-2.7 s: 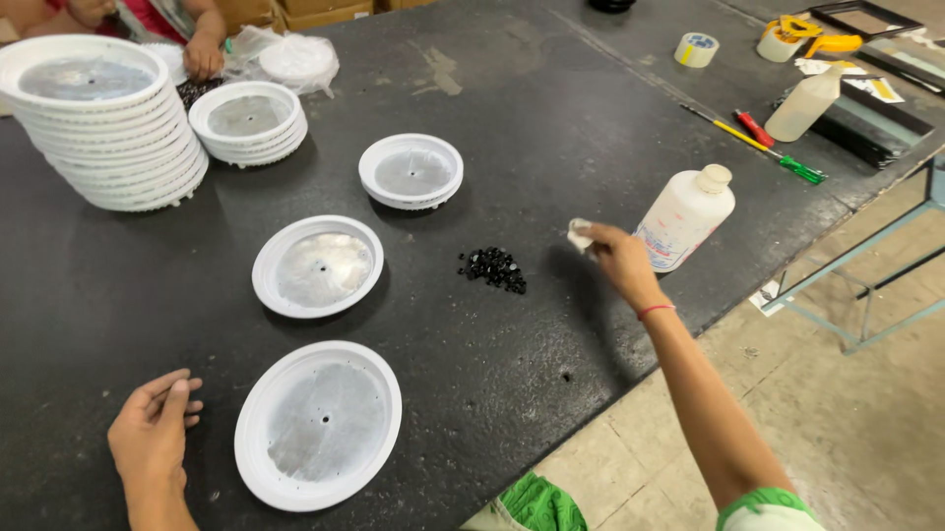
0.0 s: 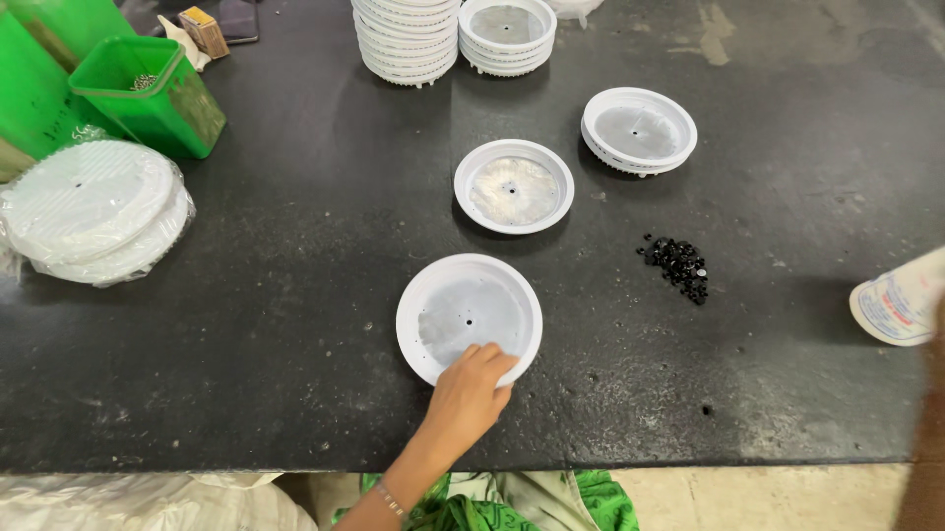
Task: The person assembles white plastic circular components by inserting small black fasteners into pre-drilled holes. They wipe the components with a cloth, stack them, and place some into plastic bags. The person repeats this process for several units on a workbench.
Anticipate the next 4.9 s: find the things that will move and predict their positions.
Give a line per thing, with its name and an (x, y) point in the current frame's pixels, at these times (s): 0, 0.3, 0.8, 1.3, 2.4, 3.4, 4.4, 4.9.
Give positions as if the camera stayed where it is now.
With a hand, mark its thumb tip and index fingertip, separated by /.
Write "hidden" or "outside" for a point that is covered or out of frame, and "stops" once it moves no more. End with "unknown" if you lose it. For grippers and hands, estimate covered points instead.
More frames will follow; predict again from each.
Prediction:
white plastic disc with dull grey centre: (470, 320) (481, 350) (479, 344) (476, 339) (474, 335) (476, 332) (480, 334) (464, 332)
crumpled white cloth: hidden (620, 311) (527, 325) (532, 321) (531, 318) (514, 280) (396, 272) (405, 254)
left hand: (507, 391)/(515, 366) (491, 420)/(496, 382) (512, 350)/(482, 303) (509, 340)/(476, 296) (507, 334)/(478, 291) (510, 333)/(482, 294) (498, 348)/(483, 317) (490, 340)/(472, 303)
right hand: (872, 255)/(881, 229) (633, 316)/(624, 287) (552, 329)/(530, 317) (559, 323)/(536, 314) (562, 329)/(533, 312) (545, 288)/(524, 279) (429, 285)/(404, 280) (422, 273)/(402, 262)

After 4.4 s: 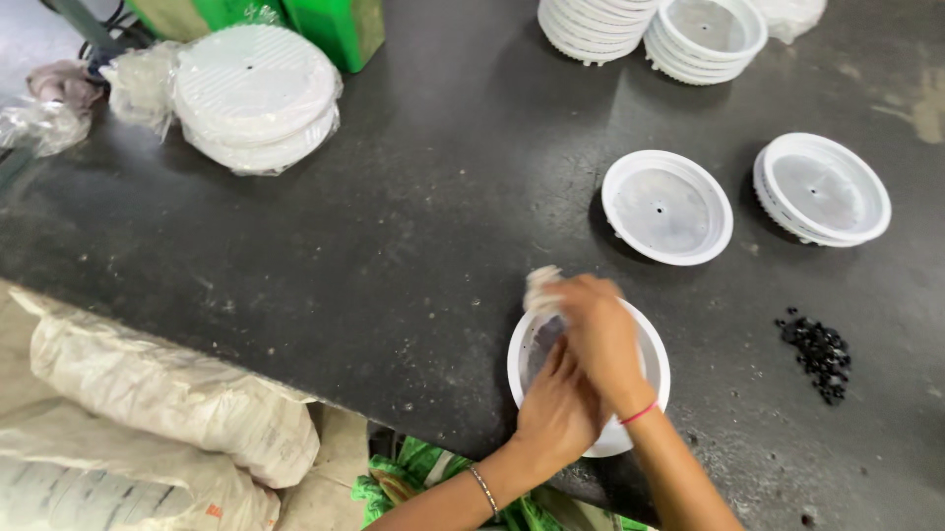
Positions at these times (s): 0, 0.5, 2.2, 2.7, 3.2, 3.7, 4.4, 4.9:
white plastic disc with dull grey centre: (588, 373) (583, 372) (648, 370) (648, 370) (648, 370) (636, 376) (606, 373) (593, 352)
crumpled white cloth: (542, 291) (558, 276) outside outside outside outside (800, 415) (655, 356)
right hand: (572, 316)/(548, 302) (569, 302)/(552, 284) outside outside outside outside (810, 440)/(820, 419) (683, 382)/(667, 357)

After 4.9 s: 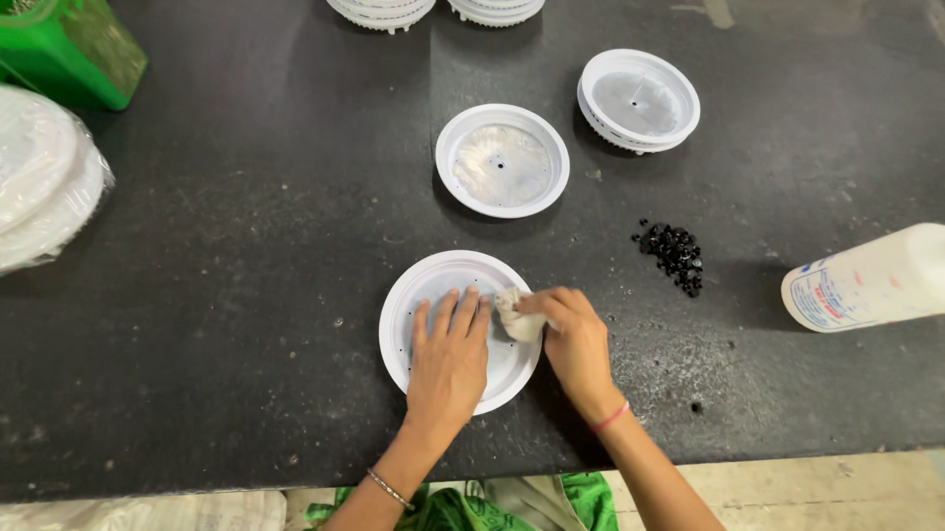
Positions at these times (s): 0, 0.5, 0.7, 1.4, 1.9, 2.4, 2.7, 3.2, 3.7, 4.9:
white plastic disc with dull grey centre: (461, 332) (452, 327) (453, 328) (453, 327) (452, 334) (455, 332) (449, 346) (452, 351) (458, 339) (338, 275)
white plastic disc with shiny centre: (502, 161) (502, 161) (502, 161) (502, 161) (502, 161) (502, 161) (502, 161) (502, 161) (502, 161) (529, 330)
crumpled white cloth: (517, 314) (511, 312) (514, 342) (464, 266) (521, 318) (357, 357) (364, 403) (440, 462) (631, 394) (654, 364)
left hand: (483, 338)/(483, 301) (472, 335)/(475, 293) (471, 338)/(474, 296) (471, 335)/(473, 298) (470, 339)/(471, 301) (495, 362)/(484, 311) (523, 441)/(528, 399) (283, 392)/(295, 394) (556, 403)/(552, 354) (591, 421)/(565, 346)
right hand: (549, 328)/(526, 312) (541, 327)/(520, 311) (547, 349)/(521, 333) (491, 264)/(467, 256) (552, 331)/(525, 309) (400, 343)/(369, 346) (406, 386)/(369, 394) (469, 440)/(439, 451) (657, 398)/(631, 381) (657, 383)/(657, 358)

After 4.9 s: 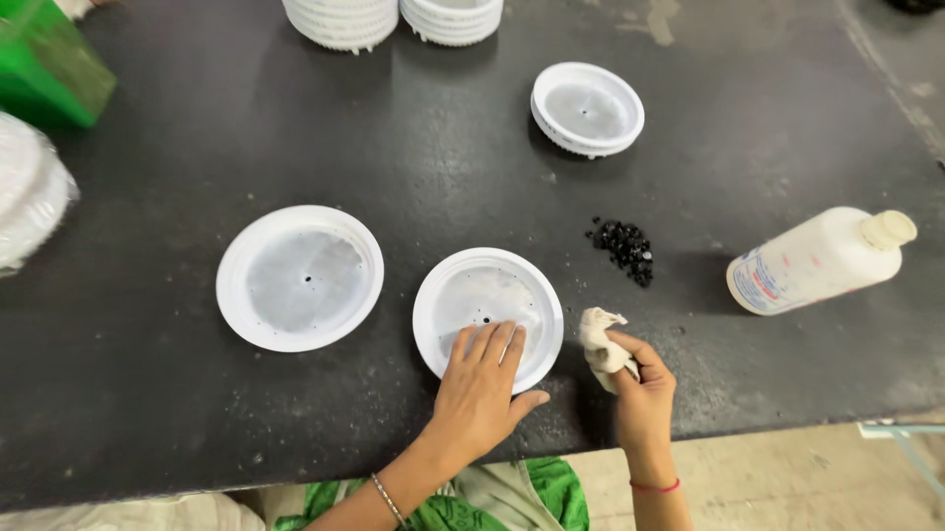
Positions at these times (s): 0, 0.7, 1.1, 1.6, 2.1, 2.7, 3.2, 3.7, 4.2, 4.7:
white plastic disc with shiny centre: (487, 320) (486, 323) (486, 322) (496, 324) (497, 325) (495, 323) (491, 329) (487, 339) (531, 328) (533, 319)
crumpled white cloth: (604, 345) (476, 270) (563, 347) (426, 295) (422, 291) (418, 314) (428, 375) (442, 394) (640, 363) (577, 360)
left hand: (543, 397)/(517, 330) (554, 399)/(514, 324) (551, 403)/(514, 326) (551, 403)/(521, 330) (541, 395)/(528, 347) (532, 386)/(516, 333) (536, 405)/(518, 340) (412, 361)/(406, 341) (421, 341)/(414, 319) (562, 400)/(550, 350)
right hand: (607, 362)/(606, 339) (492, 252)/(472, 249) (580, 339)/(556, 315) (457, 299)/(421, 287) (449, 316)/(420, 297) (436, 314)/(403, 299) (452, 373)/(415, 380) (468, 399)/(431, 401) (670, 379)/(640, 362) (619, 373)/(594, 347)

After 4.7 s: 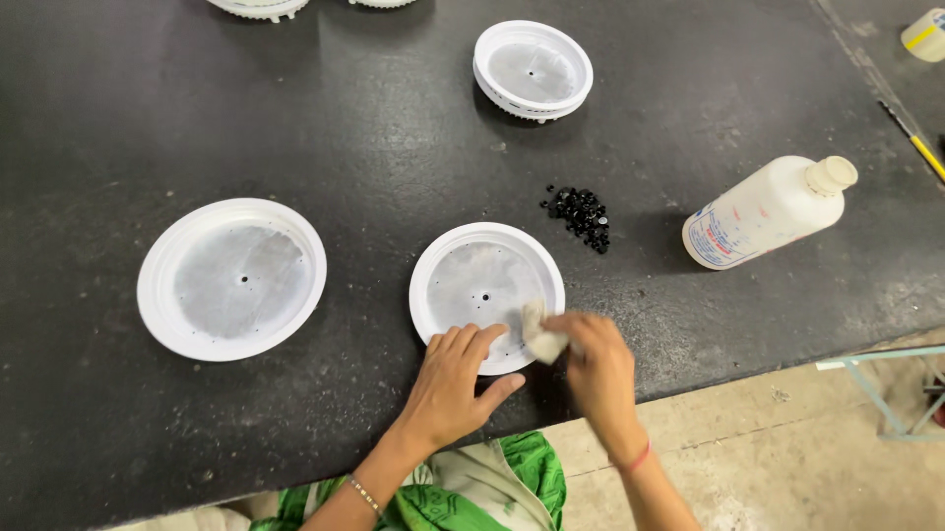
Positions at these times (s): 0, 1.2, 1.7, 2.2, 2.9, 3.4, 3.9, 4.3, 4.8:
white plastic disc with shiny centre: (486, 298) (488, 356) (492, 355) (467, 289) (476, 276) (493, 174) (532, 54) (530, 65) (493, 54)
crumpled white cloth: (540, 332) (617, 330) (662, 235) stops
left hand: (520, 378)/(505, 328) (500, 420)/(474, 346) (469, 428)/(480, 416) (409, 239)/(414, 231) (409, 242)/(396, 224) (473, 158)/(478, 140) (540, 87)/(556, 78) (543, 98)/(555, 88) (501, 89)/(514, 83)
right hand: (578, 343)/(551, 320) (641, 363)/(631, 332) (613, 257)/(623, 247) (600, 254)/(609, 250) (501, 257)/(509, 243) (547, 224)/(543, 215) (524, 226)/(522, 220) stops

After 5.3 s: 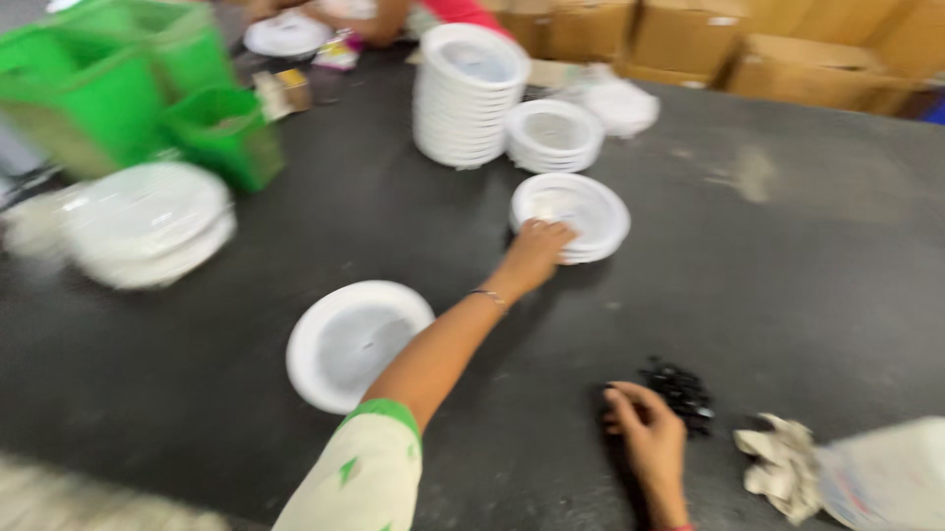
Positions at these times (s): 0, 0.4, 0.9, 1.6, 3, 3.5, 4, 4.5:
white plastic disc with dull grey centre: (360, 345) (368, 345) (446, 326) (489, 377) (472, 373) (468, 370) (459, 313) (533, 191)
small black fastener: (608, 385) (603, 388) (595, 391) (471, 363) hidden hidden hidden hidden
left hand: (566, 258)/(581, 231) (433, 399)/(420, 349) (393, 352)/(401, 340) (442, 338)/(451, 332) (435, 342)/(443, 322) (435, 345)/(444, 322) (394, 309)/(394, 275) (366, 281)/(372, 272)
right hand: (614, 395)/(613, 387) (607, 396)/(608, 387) (599, 402)/(602, 393) (476, 372)/(477, 357) (485, 377)/(490, 294) (483, 380)/(491, 296) (509, 326)/(508, 305) (530, 225)/(528, 217)

